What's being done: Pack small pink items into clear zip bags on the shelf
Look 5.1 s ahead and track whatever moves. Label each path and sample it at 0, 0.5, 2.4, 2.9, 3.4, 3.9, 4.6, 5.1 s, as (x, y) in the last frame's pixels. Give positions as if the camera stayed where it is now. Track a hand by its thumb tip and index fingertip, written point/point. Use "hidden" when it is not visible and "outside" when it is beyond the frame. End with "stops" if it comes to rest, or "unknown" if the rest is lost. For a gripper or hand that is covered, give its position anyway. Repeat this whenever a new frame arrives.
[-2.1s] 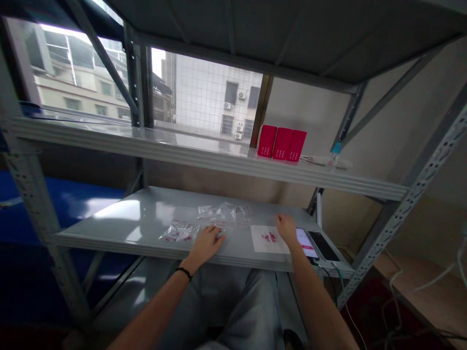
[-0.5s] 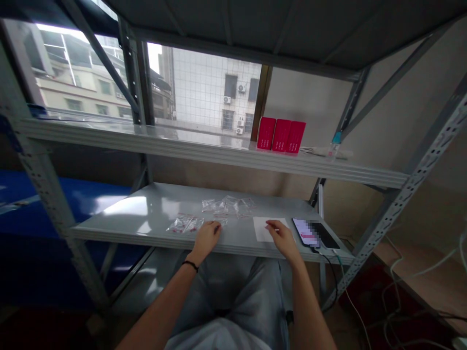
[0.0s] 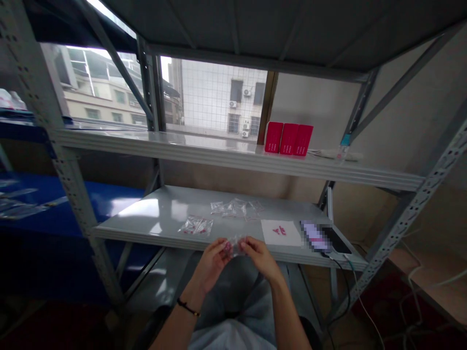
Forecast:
small clear zip bag: (233, 247) (238, 264) (237, 258) (231, 258) (230, 260) (237, 220) (239, 229) (239, 229)
small clear zip bag: (189, 227) (189, 227) (189, 227) (189, 227) (189, 227) (189, 227) (196, 224) (202, 221)
left hand: (227, 244)/(228, 243) (233, 265)/(235, 264) (234, 273)/(241, 273) (237, 255)/(231, 249) (230, 250)/(229, 248) (235, 223)/(231, 213) (198, 223)/(197, 220) (203, 219)/(205, 221)
right hand: (242, 245)/(239, 244) (242, 262)/(238, 272) (241, 266)/(239, 254) (245, 264)/(241, 264) (242, 265)/(236, 264) (286, 211)/(287, 220) (275, 221)/(276, 224) (279, 212)/(275, 213)

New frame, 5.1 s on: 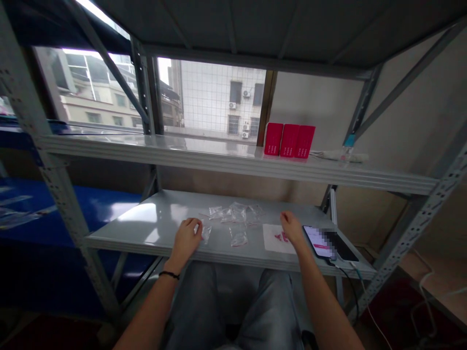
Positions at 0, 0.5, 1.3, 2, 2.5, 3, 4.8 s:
small clear zip bag: (198, 229) (232, 258) (238, 276) (239, 274) (239, 287) (244, 277) (229, 275)
left hand: (201, 226)/(203, 228) (229, 252)/(228, 261) (239, 280)/(241, 279) (238, 278)/(242, 286) (231, 281)/(234, 288) (247, 281)/(247, 300) (230, 265)/(232, 264)
right hand: (280, 216)/(276, 218) (238, 257)/(236, 261) (237, 280)/(240, 292) (238, 285)/(237, 298) (246, 284)/(242, 289) (247, 280)/(240, 285) (242, 281)/(240, 279)

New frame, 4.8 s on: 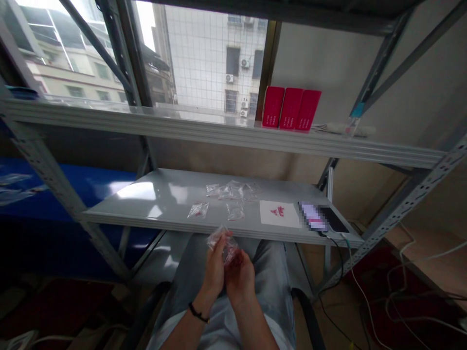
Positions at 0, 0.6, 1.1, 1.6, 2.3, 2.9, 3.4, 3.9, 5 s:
small clear zip bag: (223, 244) (221, 190) hidden hidden hidden hidden hidden hidden hidden
small clear zip bag: (198, 210) (198, 210) (202, 208) (197, 197) (224, 253) (235, 254) (236, 255) (239, 250) (238, 256)
left hand: (225, 236)/(228, 235) (227, 186)/(222, 180) (209, 210)/(207, 206) (197, 201)/(200, 201) (214, 237)/(216, 237) (236, 256)/(238, 257) (235, 257)/(241, 256) (236, 257)/(241, 252) (237, 259)/(242, 257)
right hand: (238, 250)/(235, 248) (281, 197)/(282, 206) (273, 203)/(274, 205) (274, 201)/(273, 204) (237, 252)/(239, 262) (233, 260)/(231, 268) (238, 258)/(238, 268) (243, 253)/(237, 262) (242, 258)/(237, 267)

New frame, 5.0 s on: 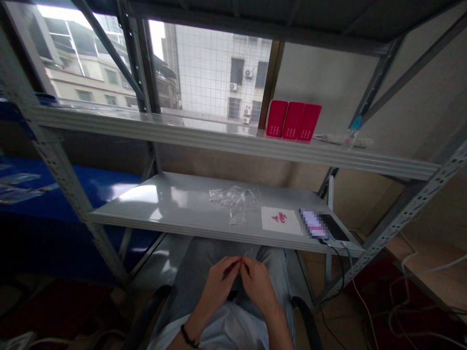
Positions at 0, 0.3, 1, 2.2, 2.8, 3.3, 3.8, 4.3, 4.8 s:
small clear zip bag: (242, 260) (242, 260) (237, 262) (239, 263) (221, 245) (225, 251) (209, 209) (212, 211) (214, 210)
left hand: (239, 264)/(244, 262) (240, 264)/(244, 260) (236, 260)/(240, 269) (238, 256)/(237, 267) (226, 236)/(226, 232) (229, 242)/(225, 238) (212, 203)/(211, 206) (213, 213)/(214, 207) (216, 212)/(216, 206)
right hand: (244, 263)/(239, 272) (246, 262)/(239, 268) (240, 262)/(240, 277) (243, 268)/(237, 275) (239, 252)/(235, 252) (238, 253)/(234, 250) unknown

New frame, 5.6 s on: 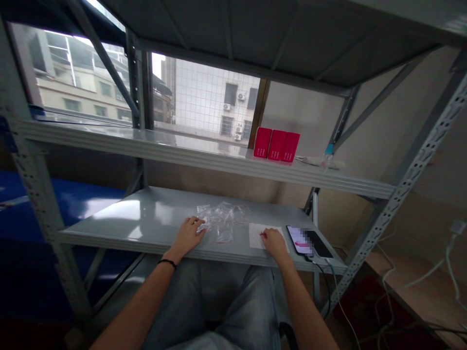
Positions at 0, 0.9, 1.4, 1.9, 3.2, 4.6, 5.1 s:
small clear zip bag: (201, 227) (201, 222) (201, 222) (208, 225) hidden (221, 258) (216, 224)
left hand: (205, 228)/(206, 225) (202, 225)/(204, 228) (199, 224)/(202, 222) (206, 227)/(213, 224) (229, 305)/(239, 306) (221, 255)/(228, 257) (222, 224)/(223, 220)
right hand: (264, 235)/(264, 236) (265, 234)/(265, 235) (265, 234)/(264, 234) (255, 230)/(252, 231) (233, 334)/(217, 321) (266, 234)/(262, 234) (262, 232)/(259, 235)

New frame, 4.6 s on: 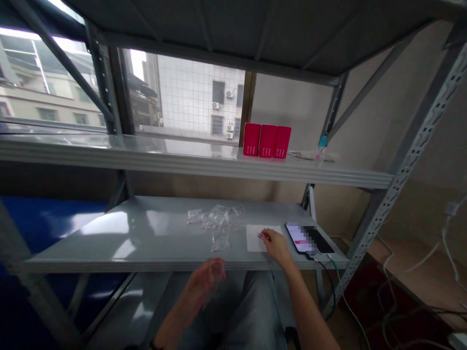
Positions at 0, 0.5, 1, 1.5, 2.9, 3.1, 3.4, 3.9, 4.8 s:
small clear zip bag: (217, 272) (209, 234) (213, 247) (217, 322) outside (223, 338) (213, 349) outside (230, 250)
left hand: (216, 270)/(225, 269) (216, 233)/(217, 228) (215, 244)/(222, 238) (215, 315)/(219, 324) (224, 331)/outside (221, 328)/(216, 346) (216, 323)/(214, 337) (225, 330)/(221, 349) (199, 260)/(202, 259)
right hand: (264, 237)/(260, 237) (261, 235)/(258, 239) (215, 237)/(210, 241) (224, 327)/(218, 335) (220, 334)/(221, 342) (222, 333)/(222, 339) (220, 333)/(223, 344) (218, 335)/outside (237, 238)/(231, 241)

